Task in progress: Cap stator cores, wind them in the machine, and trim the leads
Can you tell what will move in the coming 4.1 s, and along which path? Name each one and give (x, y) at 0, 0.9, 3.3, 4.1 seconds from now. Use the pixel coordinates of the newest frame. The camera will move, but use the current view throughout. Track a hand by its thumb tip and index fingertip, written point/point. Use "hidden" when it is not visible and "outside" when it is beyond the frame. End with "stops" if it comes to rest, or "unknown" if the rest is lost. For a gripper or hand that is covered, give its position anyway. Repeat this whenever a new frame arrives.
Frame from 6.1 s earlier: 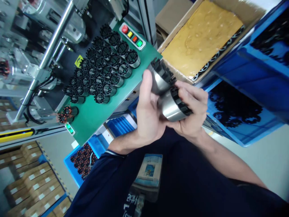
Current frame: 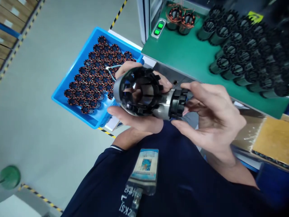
steel stator core with black caps: (135, 92) (205, 29) (211, 49) (210, 49)
steel stator core with black caps: (166, 105) (215, 64) hidden (192, 44)
black plastic end cap: (179, 104) (223, 70) hidden hidden
yellow separator sheet: (273, 140) (273, 140) (273, 140) (286, 138)
left hand: (122, 96)/(173, 59) (153, 59)/(208, 14) (222, 53)/(213, 45) (205, 54)/(201, 47)
right hand: (171, 122)/(199, 84) (205, 92)/(244, 47) (282, 69)/(276, 36) outside

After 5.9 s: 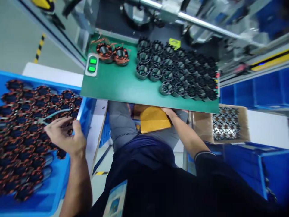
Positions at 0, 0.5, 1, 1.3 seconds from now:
light-blue-handled cutting pliers: (51, 119) (51, 119) (51, 119) (37, 119)
left hand: (79, 123)/(75, 121) (51, 147)/(55, 147) (61, 128)/(57, 134) (33, 134)/(48, 136)

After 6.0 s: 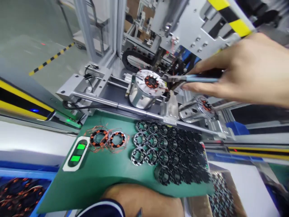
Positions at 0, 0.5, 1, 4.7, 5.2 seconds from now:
light-blue-handled cutting pliers: (187, 78) (196, 151) (194, 155) stops
copper-wound stator: (152, 81) (152, 81) (189, 48) (94, 167) (92, 163)
copper-wound stator: (206, 105) (206, 105) (210, 105) (115, 168) (114, 166)
right hand: (186, 88)/(184, 80) (196, 160)/(200, 150) (218, 126)/(220, 115) outside (154, 168)/(152, 162)

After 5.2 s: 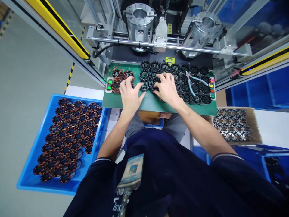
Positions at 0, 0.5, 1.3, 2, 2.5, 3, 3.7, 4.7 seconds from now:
steel stator core with black caps: (155, 87) (188, 89) (202, 85) (191, 84) outside (216, 11) (207, 22) (207, 22)
steel stator core with black caps: (144, 86) (149, 88) (149, 94) (149, 95) (147, 93) (146, 91) (146, 92) (161, 101)
left hand: (144, 93)/(142, 85) (150, 91)/(148, 90) (151, 98)/(147, 97) (151, 99)/(147, 96) (150, 99)/(149, 95) (148, 98)/(147, 97) (149, 97)/(147, 95) (147, 106)/(154, 74)
right hand: (155, 91)/(154, 89) (180, 109)/(189, 69) (213, 77)/(192, 71) (203, 70)/(182, 72) (212, 12)/outside (208, 28)/(208, 9) (200, 14)/(200, 11) (167, 116)/(158, 98)

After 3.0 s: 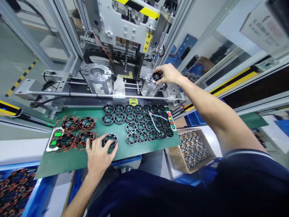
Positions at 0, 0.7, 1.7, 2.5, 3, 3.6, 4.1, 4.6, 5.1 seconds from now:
steel stator core with black caps: (110, 142) (110, 142) outside outside (77, 84) (96, 66) (97, 72) stops
left hand: (115, 144)/(113, 143) (116, 142)/(113, 141) outside/(101, 159) (73, 212)/(80, 154) (53, 163)/(29, 158) (60, 155)/(45, 153) (59, 156)/(49, 152) (60, 152)/(56, 146) (75, 145)/(67, 135)
right hand: (156, 84)/(153, 73) (148, 78)/(148, 74) outside outside/(84, 194) (83, 96)/(81, 71) (100, 77)/(95, 63) (65, 61)/(71, 51) (56, 49)/(68, 57) (138, 69)/(141, 66)

